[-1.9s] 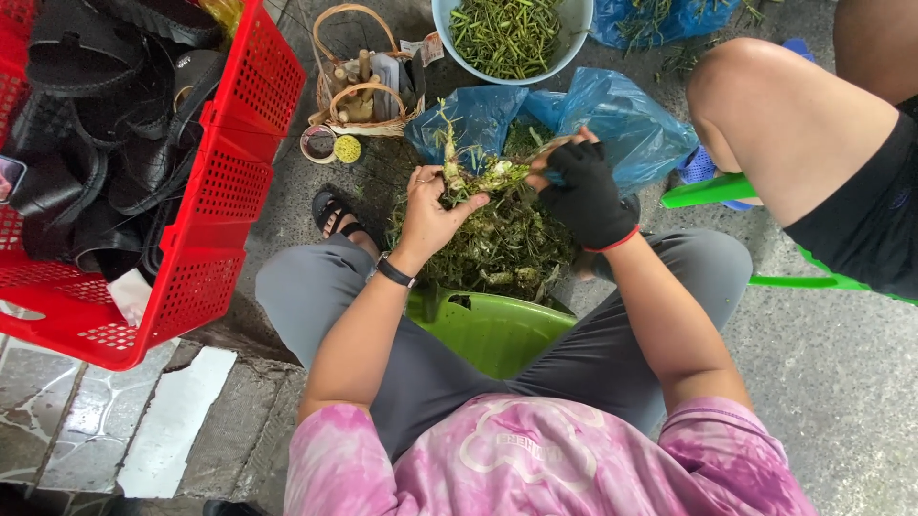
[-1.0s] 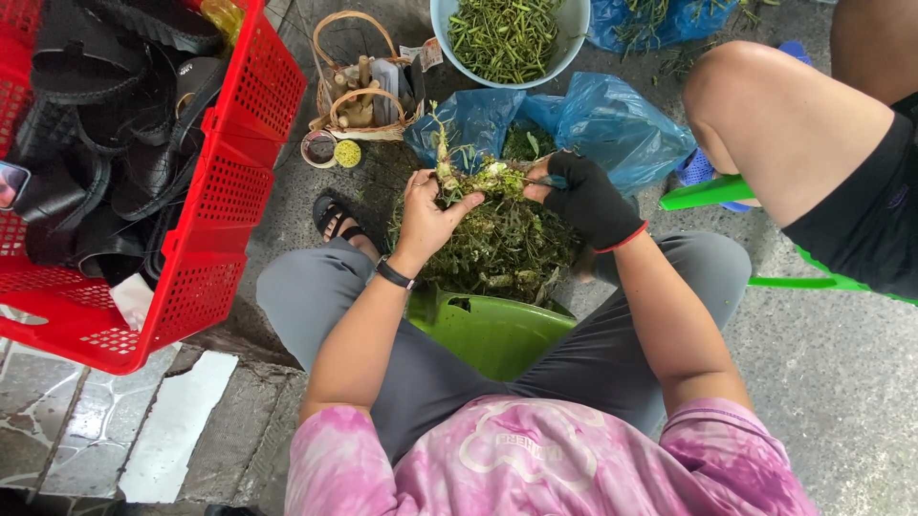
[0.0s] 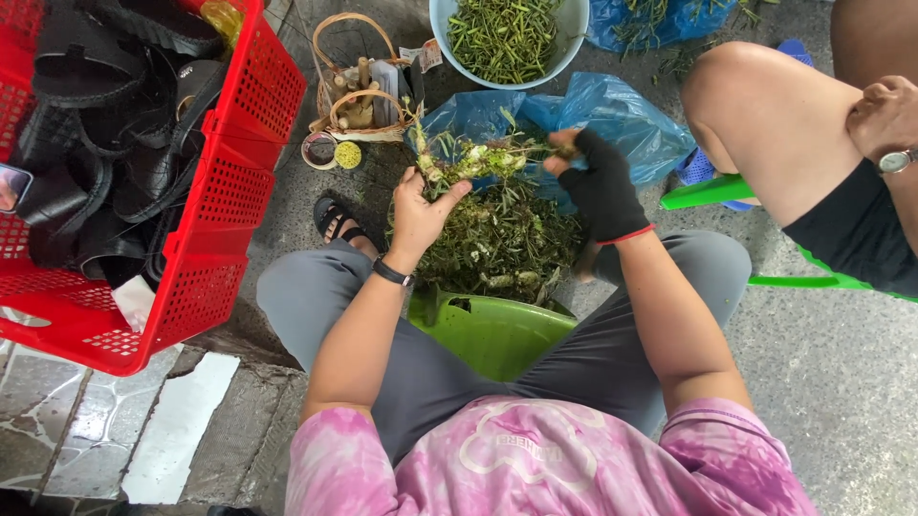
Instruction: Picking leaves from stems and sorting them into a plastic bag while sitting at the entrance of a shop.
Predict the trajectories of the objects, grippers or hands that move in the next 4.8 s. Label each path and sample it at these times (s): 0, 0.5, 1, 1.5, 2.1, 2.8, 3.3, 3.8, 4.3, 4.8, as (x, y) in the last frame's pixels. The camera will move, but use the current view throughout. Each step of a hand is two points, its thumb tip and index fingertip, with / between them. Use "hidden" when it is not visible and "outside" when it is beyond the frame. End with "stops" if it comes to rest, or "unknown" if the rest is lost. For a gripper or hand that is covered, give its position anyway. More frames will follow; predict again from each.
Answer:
leafy green stem bunch with roots: (465, 163) (467, 169) (470, 175) (465, 168) (456, 168) (483, 188) (476, 200) (488, 173) (460, 167) (457, 172)
left hand: (462, 188)/(443, 195) (459, 192)/(444, 180) (469, 194)/(447, 194) (462, 189)/(448, 186) (454, 184)/(438, 177) (497, 206)/(474, 212) (481, 216)/(467, 226) (490, 217)/(481, 200) (473, 211)/(457, 188) (479, 211)/(459, 212)
right hand: (543, 157)/(551, 132) (516, 194)/(525, 171) (514, 197)/(530, 168) (521, 181)/(530, 168) (519, 193)/(524, 177) (492, 203)/(502, 182) (476, 216)/(493, 214) (500, 202)/(517, 200) (491, 209)/(499, 190) (501, 193)/(497, 175)

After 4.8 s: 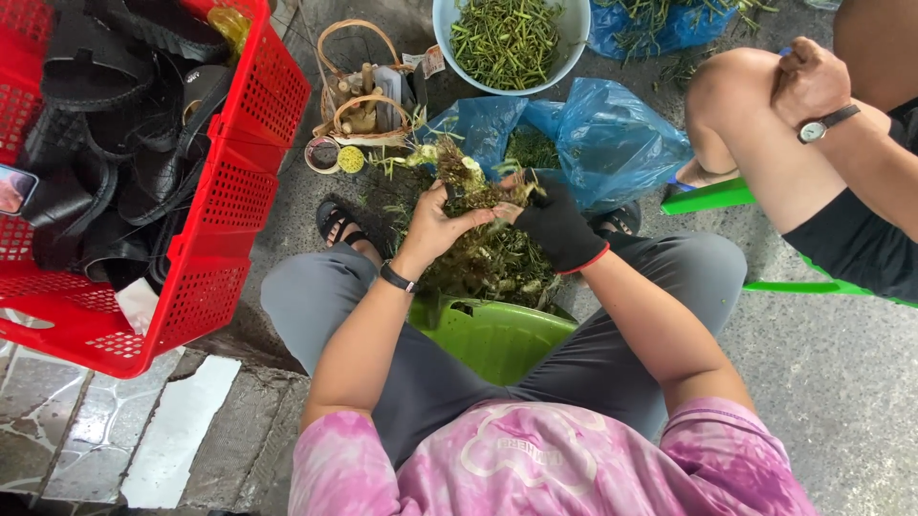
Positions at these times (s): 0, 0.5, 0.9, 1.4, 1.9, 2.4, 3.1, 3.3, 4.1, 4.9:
leafy green stem bunch with roots: (459, 175) (466, 174) (462, 180) (457, 176) (443, 179) (446, 180) (445, 179) (446, 179) (439, 174) (438, 173)
left hand: (481, 214)/(460, 215) (497, 216)/(450, 217) (499, 222)/(449, 225) (491, 214)/(443, 220) (476, 201)/(437, 221) (481, 207)/(444, 223) (480, 209)/(442, 223) (481, 208)/(444, 222) (472, 200)/(434, 215) (472, 195)/(433, 213)
right hand: (502, 196)/(498, 178) (543, 163)/(528, 176) (571, 159)/(559, 170) (577, 150)/(590, 141) (562, 166)/(563, 157) (526, 197)/(523, 187) (524, 195)/(524, 182) (525, 195)/(531, 188) (521, 201)/(523, 187) (528, 191)/(535, 187)

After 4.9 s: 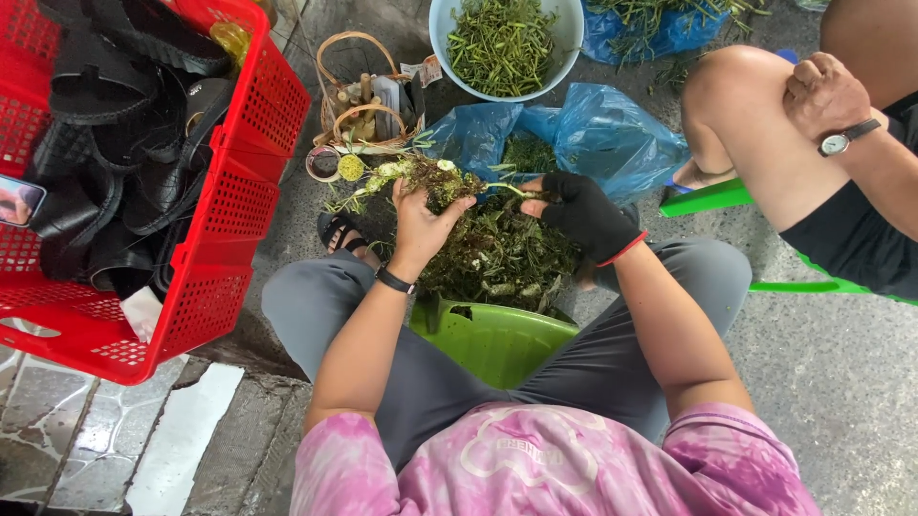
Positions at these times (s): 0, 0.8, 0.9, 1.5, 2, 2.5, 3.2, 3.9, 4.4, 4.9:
leafy green stem bunch with roots: (435, 179) (421, 170) (454, 182) (446, 182) (430, 177) (441, 181) (448, 181) (433, 176) (435, 178) (447, 182)
short green stem piece: hidden hidden hidden hidden hidden hidden hidden (583, 159) (561, 170) (530, 187)
left hand: (468, 201)/(430, 218) (462, 200)/(446, 202) (489, 210)/(476, 203) (478, 210)/(446, 228) (462, 201)/(442, 212) (478, 204)/(438, 228) (484, 208)/(443, 227) (466, 202)/(443, 205) (470, 207)/(446, 194) (483, 206)/(446, 225)
right hand: (522, 196)/(529, 191) (547, 171)/(541, 153) (508, 196)/(509, 179) (521, 190)/(530, 170) (546, 170)/(550, 158) (514, 196)/(510, 173) (510, 195)/(511, 191) (597, 138)/(597, 135) (578, 146)/(580, 137) (531, 177)/(537, 168)

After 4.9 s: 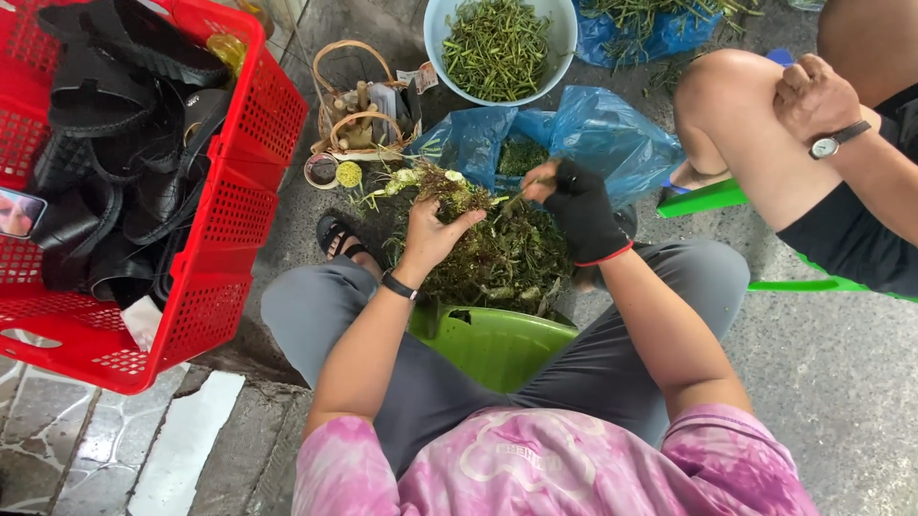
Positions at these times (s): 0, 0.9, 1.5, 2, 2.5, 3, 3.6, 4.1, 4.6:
leafy green stem bunch with roots: (443, 186) (436, 183) (436, 183) (437, 184) (436, 183) (437, 183) (435, 183) (437, 186) (461, 196)
short green stem piece: (525, 191) (534, 183) (527, 201) (540, 178) (539, 183) (541, 184) (582, 153) (571, 64) hidden
left hand: (479, 210)/(442, 229) (473, 211)/(436, 231) (475, 205)/(436, 228) (476, 205)/(435, 229) (472, 219)/(447, 224) (476, 214)/(442, 231) (475, 215)/(445, 231) (482, 209)/(434, 234) (500, 224)/(456, 238)
right hand: (526, 180)/(531, 171) (536, 173)/(535, 167) (522, 192)/(523, 181) (544, 171)/(541, 166) (548, 168)/(543, 165) (551, 168)/(543, 165) (584, 160)/(594, 151) (560, 79)/(565, 47) (522, 196)/(521, 185)

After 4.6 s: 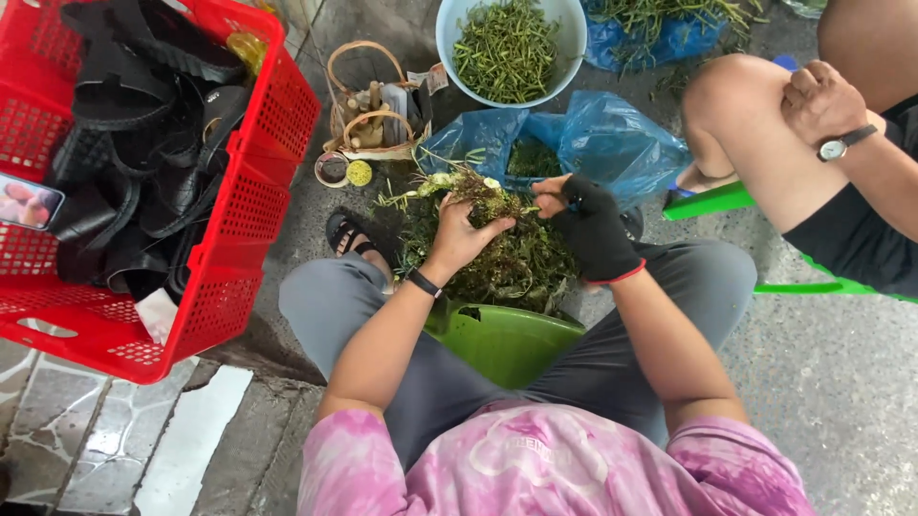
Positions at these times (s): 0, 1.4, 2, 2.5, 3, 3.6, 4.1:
leafy green stem bunch with roots: (476, 193) (499, 193) (505, 186) (504, 192) (505, 184) stops
left hand: (513, 222)/(469, 235) (524, 235)/(493, 234) (522, 234)/(499, 235) (519, 232)/(498, 236) (517, 229)/(493, 234) (514, 222)/(487, 232) (513, 222)/(491, 226)
right hand: (537, 194)/(536, 183) (529, 199)/(530, 193) (535, 198)/(537, 190) (530, 203)/(539, 202) (560, 175)/(565, 179) (545, 190)/(558, 188) (547, 192)/(548, 187)

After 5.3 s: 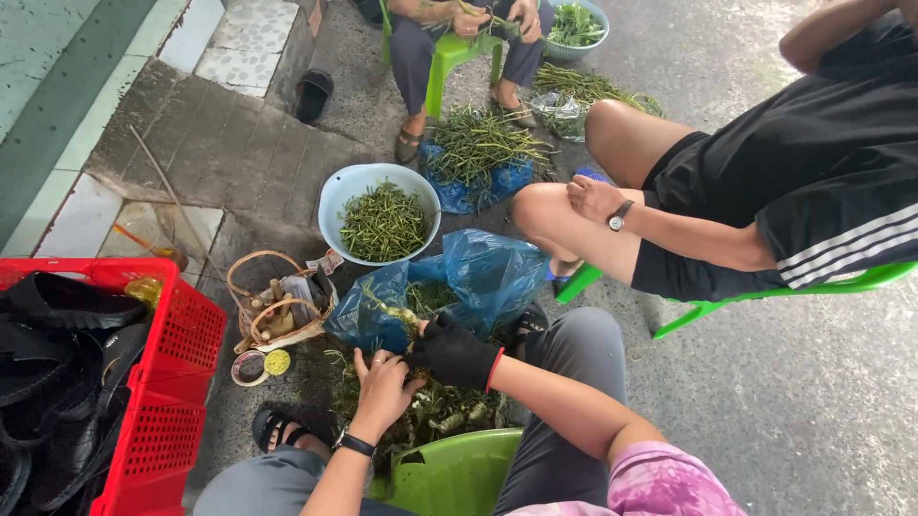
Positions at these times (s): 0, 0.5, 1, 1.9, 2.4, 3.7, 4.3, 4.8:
left hand: (423, 380)/(407, 387) (418, 385)/(408, 388) (413, 375)/(398, 382) (404, 373)/(394, 381) (408, 361)/(394, 360) (420, 370)/(388, 378) (422, 368)/(387, 381) (422, 379)/(405, 388)
right hand: (424, 360)/(414, 359) (429, 369)/(420, 368) (423, 368)/(409, 354) (426, 353)/(422, 354) (434, 325)/(432, 324) (433, 358)/(437, 354) (428, 348)/(426, 343) (424, 357)/(425, 349)

